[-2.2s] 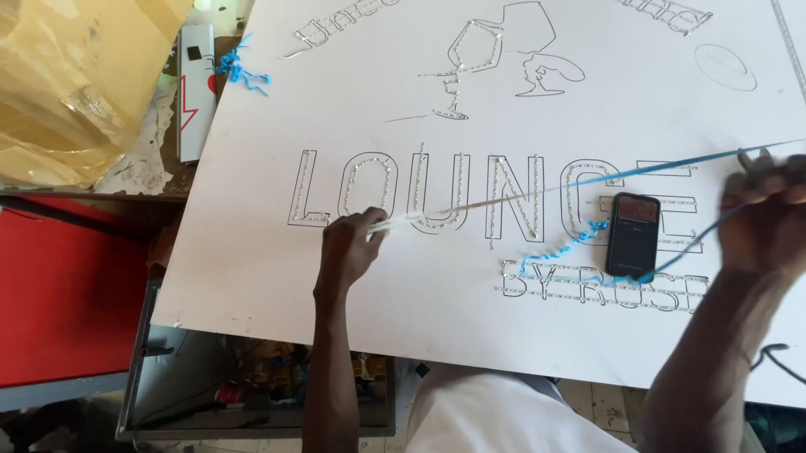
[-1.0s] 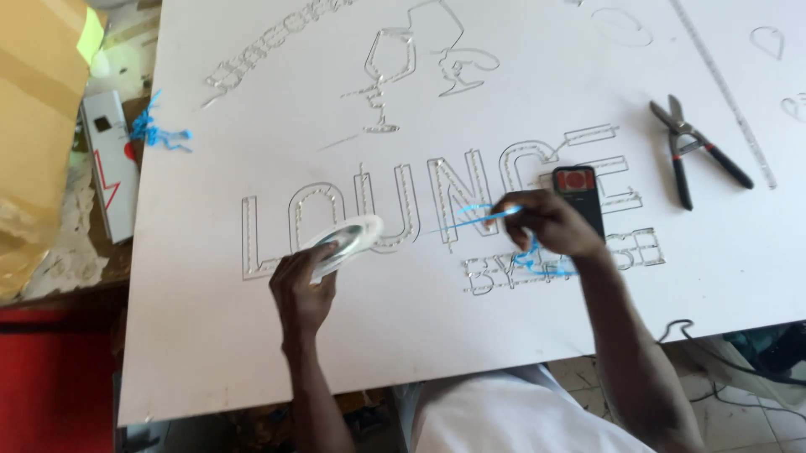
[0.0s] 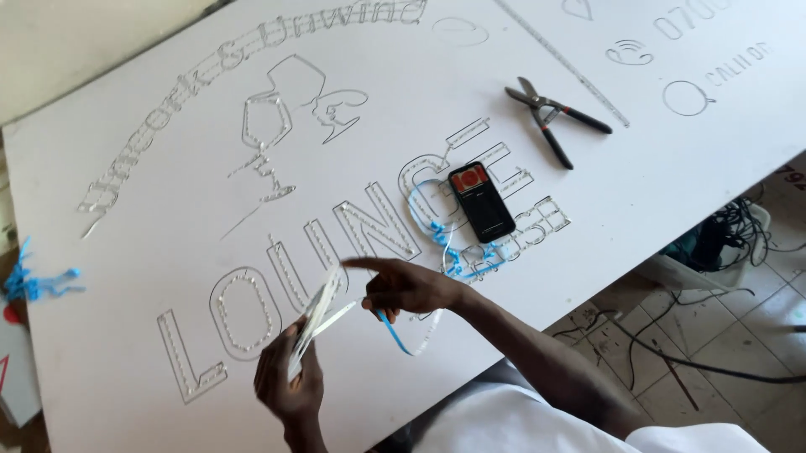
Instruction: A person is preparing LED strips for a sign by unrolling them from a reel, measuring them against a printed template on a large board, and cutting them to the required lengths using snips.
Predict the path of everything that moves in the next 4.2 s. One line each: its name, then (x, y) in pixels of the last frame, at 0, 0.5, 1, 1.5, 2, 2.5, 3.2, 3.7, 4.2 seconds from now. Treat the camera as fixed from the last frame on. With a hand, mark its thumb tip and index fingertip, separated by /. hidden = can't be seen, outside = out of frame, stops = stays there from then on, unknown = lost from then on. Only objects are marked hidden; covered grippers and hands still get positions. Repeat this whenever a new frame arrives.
white plastic LED strip reel: (315, 320) (242, 324) (321, 286) (253, 328) (273, 319) (239, 350) (293, 314) (281, 331) (188, 354)
LED strip with blue backing: (401, 337) (424, 235) (426, 329) (396, 240) (406, 341) (373, 248) (415, 324) (395, 300) (422, 283)
left hand: (308, 331)/(294, 332) (228, 337)/(231, 339) (328, 305)/(333, 296) (258, 340)/(263, 333) (271, 359)/(280, 326) (242, 393)/(234, 363) (296, 329)/(301, 325) (274, 347)/(275, 346) (186, 367)/(184, 360)
right hand: (364, 306)/(340, 265) (491, 205)/(487, 208) (355, 325)/(353, 297) (519, 156)/(504, 180) (359, 321)/(335, 280) (497, 182)/(499, 209) (335, 301)/(305, 263) (362, 277)/(357, 290) (436, 240)/(410, 194)

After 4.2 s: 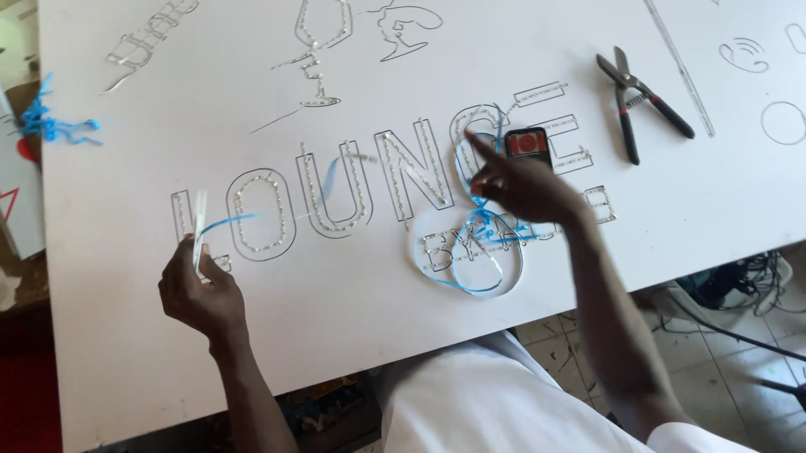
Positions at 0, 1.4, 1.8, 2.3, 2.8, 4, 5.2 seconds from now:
white plastic LED strip reel: (200, 235) (244, 229) stops
LED strip with blue backing: (453, 233) (459, 218) (414, 206) (378, 200) (362, 218) (375, 236) (378, 240)
left hand: (196, 247)/(196, 240) (479, 214)/(483, 196) (355, 197)/(336, 183) (269, 196)/(253, 184) (272, 228)/(251, 214) (208, 239)/(204, 238) (262, 252)/(268, 223)
right hand: (480, 193)/(468, 137) (482, 231)/(483, 215) (470, 220)/(462, 220) (464, 184)/(461, 168) (414, 235)/(404, 213) (422, 243)/(416, 241) (426, 240)/(416, 228)

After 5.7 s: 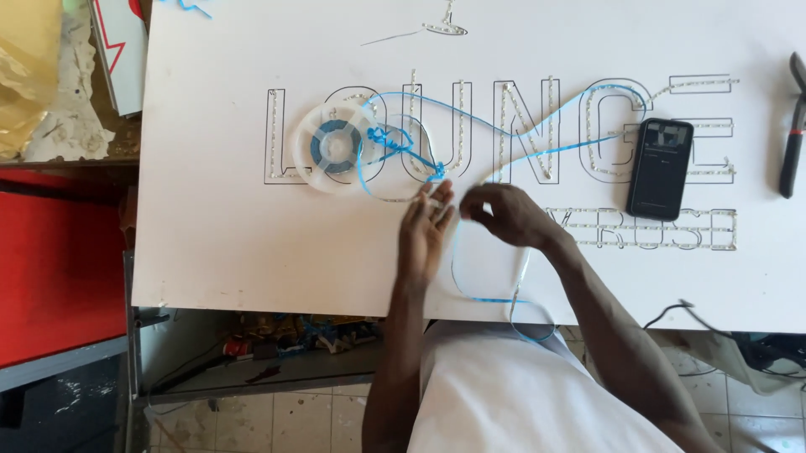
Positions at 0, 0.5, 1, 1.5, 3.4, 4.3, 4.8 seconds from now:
LED strip with blue backing: (466, 208) (480, 187) (501, 190) (489, 199) (506, 154) (484, 189) (538, 130)
left hand: (421, 196)/(430, 181) (420, 135)/(444, 143) (505, 210)/(498, 196) (482, 190)/(482, 178) (352, 175)/(338, 167) (486, 138)/(489, 144) (317, 64)/(321, 71)
right hand: (467, 212)/(460, 211) (563, 184)/(553, 156) (493, 187)/(490, 188) (483, 229)/(482, 190) unknown

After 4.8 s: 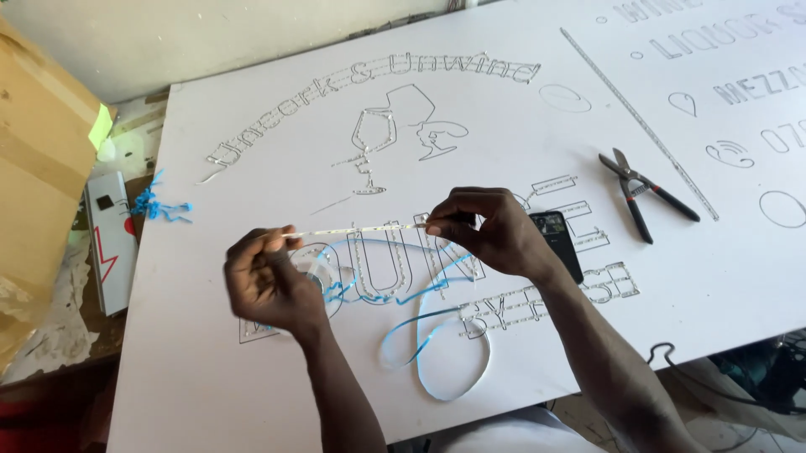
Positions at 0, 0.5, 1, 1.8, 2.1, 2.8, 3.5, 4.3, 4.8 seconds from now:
LED strip with blue backing: (422, 245) (435, 243) (445, 132) (434, 122) (434, 118) (439, 125) (439, 117) (420, 120) (416, 125)
left hand: (272, 237)/(275, 241) (352, 244)/(355, 241) (366, 133)/(366, 136) (369, 112)/(370, 113) (366, 114)/(371, 114) (374, 118)/(374, 116) (403, 115)/(394, 110) (398, 108)/(397, 110) (397, 109)/(399, 109)
right hand: (430, 229)/(426, 228) (472, 222)/(472, 230) (441, 120)/(447, 128) (432, 109)/(438, 114) (432, 106)/(439, 113) (434, 108)/(438, 113) (431, 100)/(437, 107) (397, 88)/(406, 80) (398, 100)/(398, 82)

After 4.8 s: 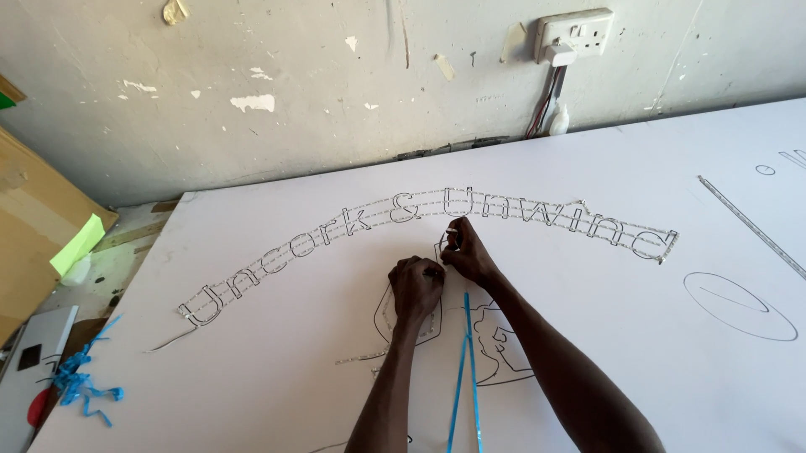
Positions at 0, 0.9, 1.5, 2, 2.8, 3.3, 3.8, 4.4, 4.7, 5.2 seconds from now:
LED strip with blue backing: (466, 296) (469, 298) (472, 297) (471, 294) (469, 294) (466, 295) (483, 280) (500, 297) (497, 299) (503, 311)
left hand: (441, 273)/(443, 273) (443, 279)/(444, 275) (441, 255)/(433, 245) (443, 256)/(438, 255) (444, 248)/(434, 229) (434, 245)/(439, 244) (432, 249)/(440, 248) (454, 257)/(461, 249) (467, 263)/(466, 249) (467, 260)/(469, 249)
right hand: (443, 257)/(446, 232) (441, 241)/(443, 229) (443, 236)/(442, 232) (452, 237)/(445, 232) (451, 237)/(455, 240) (448, 239)/(452, 240) (456, 239)/(453, 229) (480, 240)/(476, 239) (478, 243)/(473, 241) (482, 255)/(475, 252)

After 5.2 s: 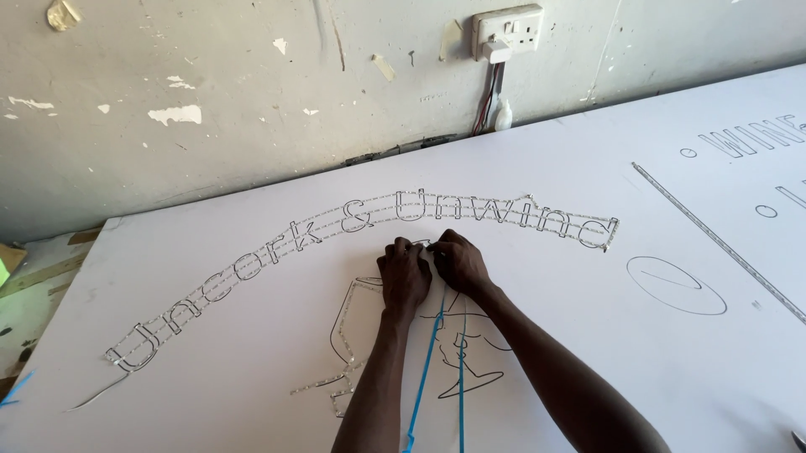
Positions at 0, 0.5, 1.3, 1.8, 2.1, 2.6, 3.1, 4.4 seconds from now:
LED strip with blue backing: (461, 308) (465, 320) (468, 333) (462, 358) (464, 386) (439, 368) (428, 378) (426, 393)
left hand: (421, 261)/(423, 250) (421, 263)/(425, 249) (424, 273)/(433, 256) (436, 299)/(450, 281) (454, 299)/(448, 285) (446, 304)/(448, 295) (433, 303)/(435, 302) (411, 332)/(415, 333)
right hand: (436, 255)/(429, 252) (449, 271)/(438, 261) (449, 287)/(443, 282) (454, 314)/(445, 306) (445, 341)/(437, 332) (464, 297)/(449, 285) (459, 301)/(445, 290) (449, 309)/(440, 310)

